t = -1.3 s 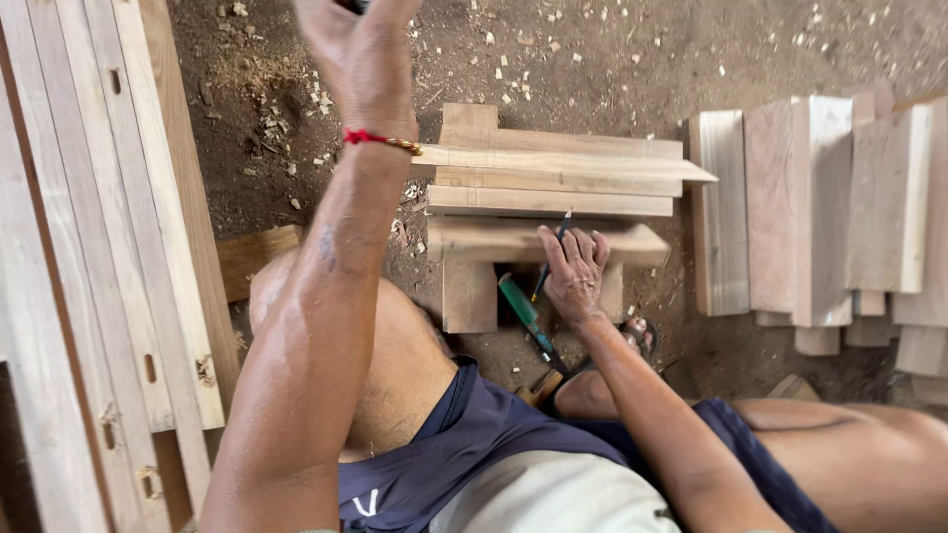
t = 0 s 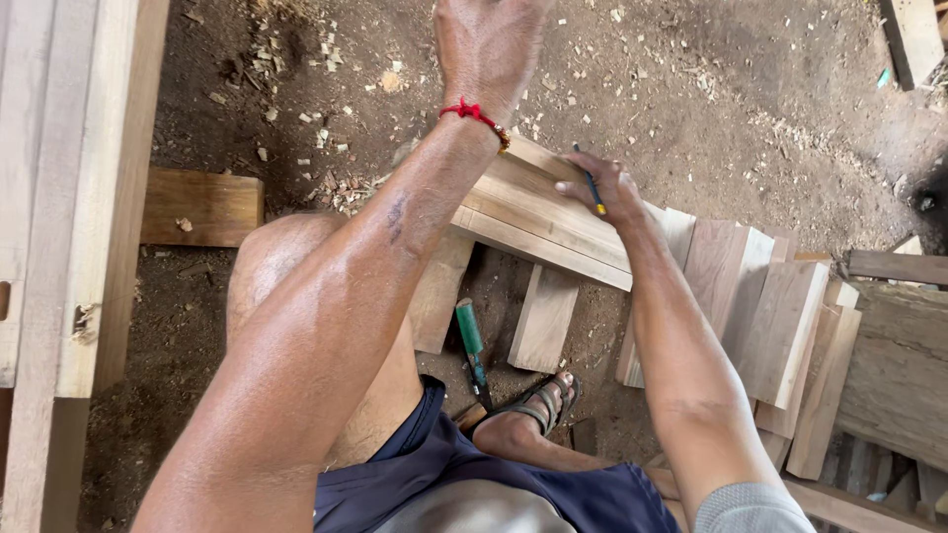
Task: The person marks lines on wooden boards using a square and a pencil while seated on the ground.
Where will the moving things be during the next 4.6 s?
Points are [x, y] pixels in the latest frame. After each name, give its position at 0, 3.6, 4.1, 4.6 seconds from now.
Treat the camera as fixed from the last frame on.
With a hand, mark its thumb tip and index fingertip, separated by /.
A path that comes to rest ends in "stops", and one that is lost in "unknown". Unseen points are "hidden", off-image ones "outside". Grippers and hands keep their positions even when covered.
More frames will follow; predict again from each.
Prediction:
blue pencil with yellow end: [591, 185] hidden hidden [775, 433]
wide wooden board with dark knots: hidden hidden [765, 445] [789, 355]
plain light wooden board: [545, 160] [695, 190] stops
right hand: [558, 190]/[564, 163] [808, 417]/[823, 427] [766, 464]/[774, 472] [750, 416]/[782, 426]

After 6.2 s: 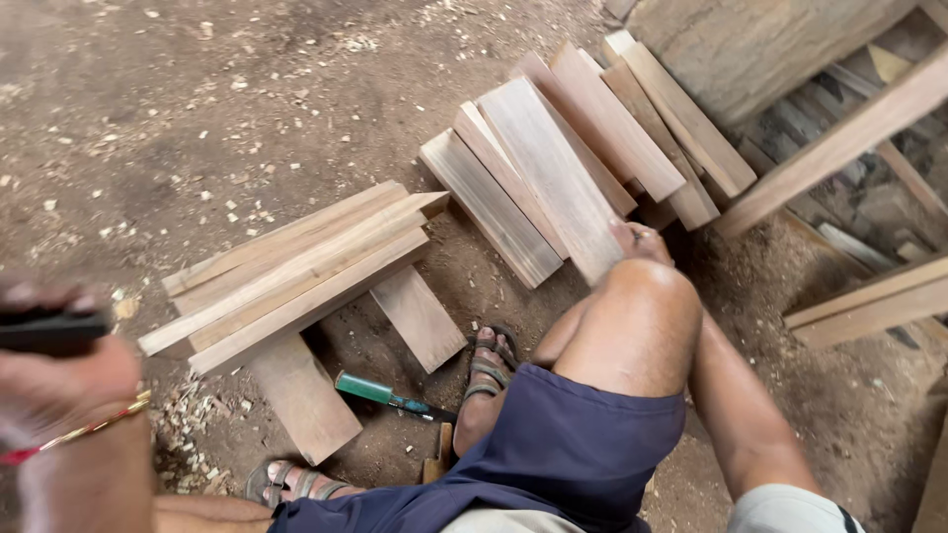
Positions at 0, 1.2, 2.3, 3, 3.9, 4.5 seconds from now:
black metal try square: [53, 329] [167, 328] [207, 322] [230, 327] stops
blue pencil with yellow end: hidden [455, 295] [411, 314] [438, 287] [446, 303] [450, 287]
wide wooden board with dark knots: [555, 181] [309, 300] [305, 311] [339, 329] [364, 299] [349, 299]
left hand: outside [200, 306]/[170, 282] [269, 301]/[255, 288] [301, 300]/[270, 294] [279, 298]/[279, 291] [270, 294]/[272, 296]
right hand: [612, 222]/[610, 236] [416, 298]/[425, 336] [367, 331]/[372, 313] [398, 298]/[402, 278] [406, 308]/[408, 289] [399, 286]/[395, 304]

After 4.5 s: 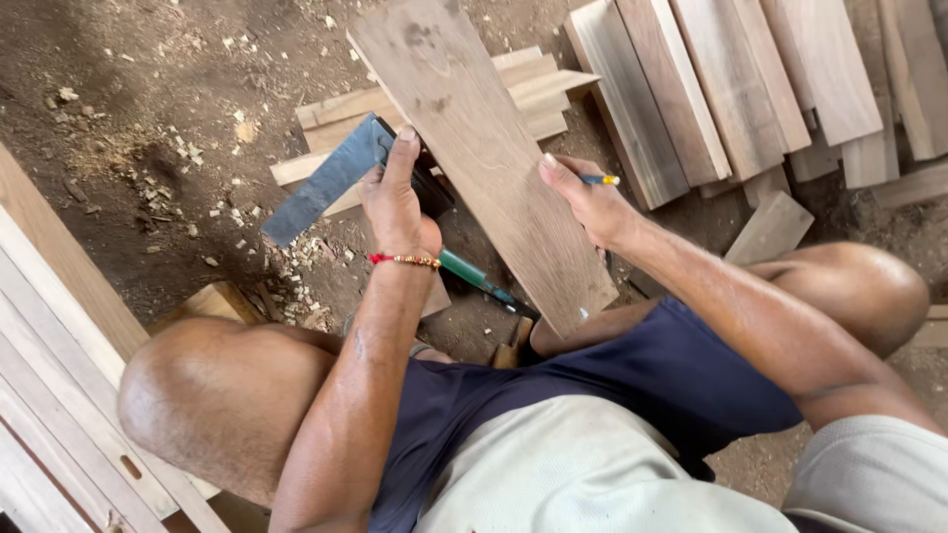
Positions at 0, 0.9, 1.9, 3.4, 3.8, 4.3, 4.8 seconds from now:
black metal try square: [355, 155] [364, 137] [362, 135] [399, 141] [286, 255] [288, 242] [243, 238]
blue pencil with yellow end: [595, 179] [593, 176] [594, 197] [599, 169] [583, 172] [585, 167] [585, 159]
wide wooden board with dark knots: [481, 163] [501, 178] [505, 174] [467, 208] [454, 204] [458, 198] [461, 196]
left hand: [405, 134]/[402, 138] [456, 154]/[438, 144] [452, 153]/[446, 153] [463, 195]/[447, 192] [331, 245]/[316, 250] [343, 231]/[327, 235] [315, 231]/[300, 244]
right hand: [544, 161]/[523, 184] [543, 165]/[521, 182] [547, 177]/[528, 186] [576, 155]/[579, 158] [570, 154]/[566, 158] [571, 156]/[569, 151] [574, 154]/[571, 152]

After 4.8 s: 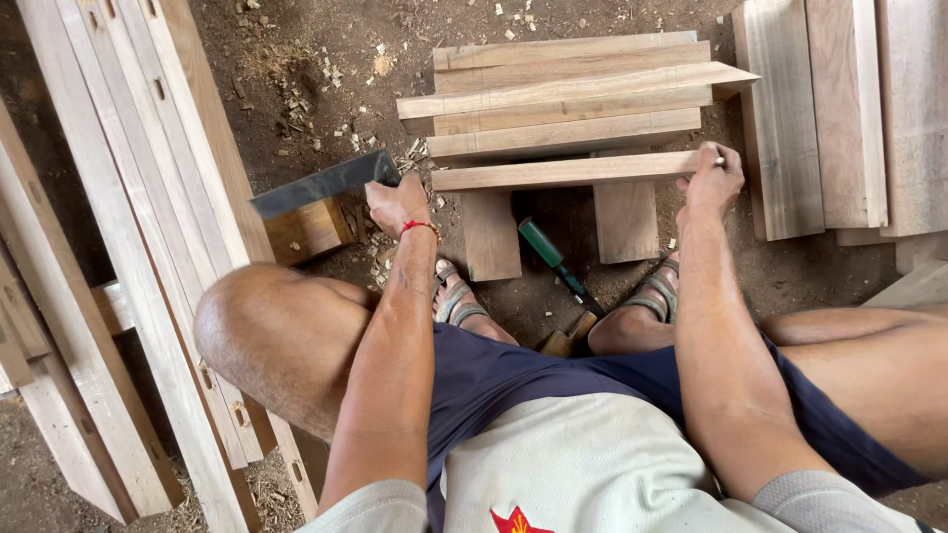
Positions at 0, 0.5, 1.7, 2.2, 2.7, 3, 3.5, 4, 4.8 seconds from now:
black metal try square: [344, 178] [346, 199] [369, 199] stops
blue pencil with yellow end: [718, 158] [740, 158] [734, 151] [744, 155] [754, 150] [767, 157] [782, 174] [739, 163] [709, 157]
wide wooden board with dark knots: [563, 172] [538, 172] [569, 189] [583, 187] [592, 182] [595, 193] [595, 186] [564, 187] [561, 158]
left hand: [411, 178]/[395, 187] [393, 202]/[381, 206] [418, 169]/[408, 195] [438, 165]/[440, 186] [449, 174]/[452, 174] [472, 215]/[466, 197] [462, 209]/[467, 194] [430, 195]/[429, 187] [411, 159]/[421, 182]
right hand: [707, 149]/[704, 146] [721, 143]/[716, 139] [715, 129]/[715, 152] [730, 135]/[727, 163] [740, 139]/[741, 150] [755, 157]/[751, 148] [741, 168]/[746, 159] [709, 165]/[720, 156] [698, 143]/[701, 128]

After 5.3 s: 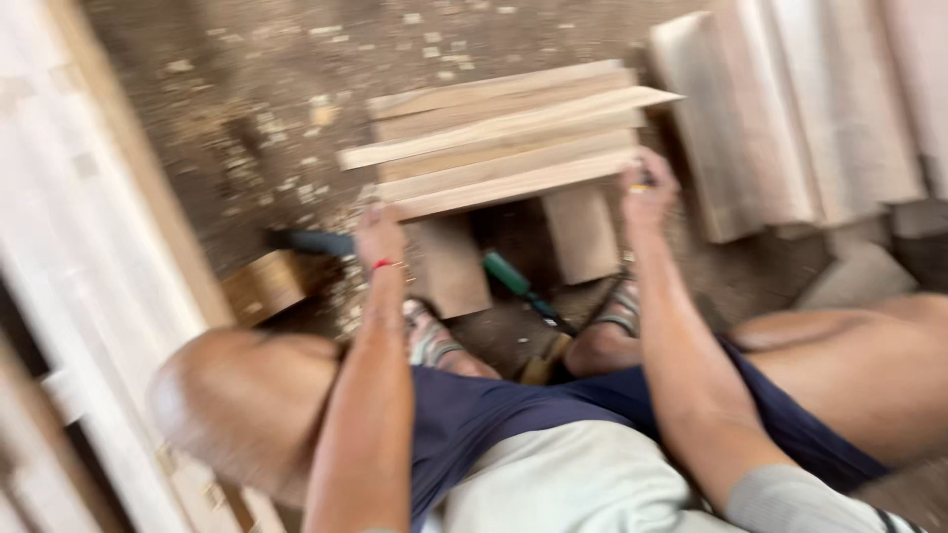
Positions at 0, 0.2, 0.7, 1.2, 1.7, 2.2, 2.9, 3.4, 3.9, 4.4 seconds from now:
black metal try square: [323, 241] [323, 241] [340, 249] [345, 223] [592, 134] [597, 111] [606, 93] stops
blue pencil with yellow end: [641, 181] [637, 176] [630, 178] [650, 178] [641, 176] [722, 227] [649, 211] stops
left hand: [376, 204]/[371, 206] [367, 209]/[372, 213] [378, 272]/[354, 271] [358, 228]/[326, 232] [511, 218]/[506, 183] [551, 231]/[575, 192] [555, 234]/[588, 185] stops
right hand: [629, 166]/[632, 151] [626, 166]/[628, 150] [620, 160]/[627, 149] [643, 162]/[645, 153] [636, 156]/[642, 147] [711, 190]/[677, 182] [626, 190]/[626, 179] [618, 189]/[618, 177] stops

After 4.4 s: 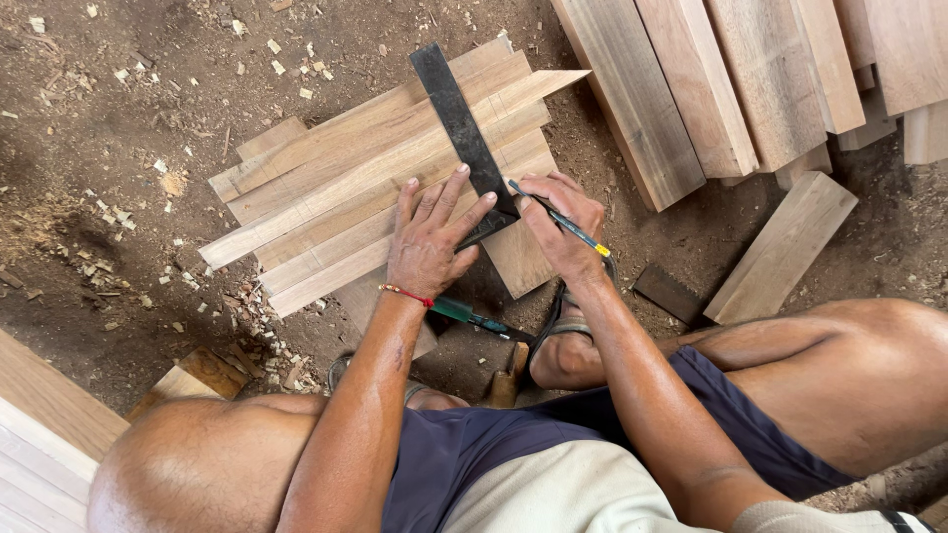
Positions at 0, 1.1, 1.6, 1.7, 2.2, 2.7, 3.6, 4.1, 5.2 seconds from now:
black metal try square: [464, 141] [464, 142] [468, 139] [469, 137] [470, 134] [472, 133] [465, 115] [371, 169] [309, 213]
blue pencil with yellow end: [560, 218] [569, 206] [568, 208] [568, 208] [567, 205] [568, 206] [634, 192] [301, 261] [263, 319]
left hand: [474, 255]/[494, 198] [472, 247]/[495, 192] [481, 244]/[502, 189] [482, 244]/[502, 189] [483, 242]/[503, 187] [483, 241]/[504, 185] [475, 212]/[491, 165] [336, 244]/[348, 214] [264, 308]/[260, 289]
right hand: [524, 200]/[520, 187] [535, 192]/[532, 176] [535, 193]/[531, 177] [535, 192]/[531, 176] [534, 191]/[530, 177] [533, 190]/[531, 176] [585, 171]/[577, 162] [400, 293]/[406, 266] [395, 274]/[376, 242]

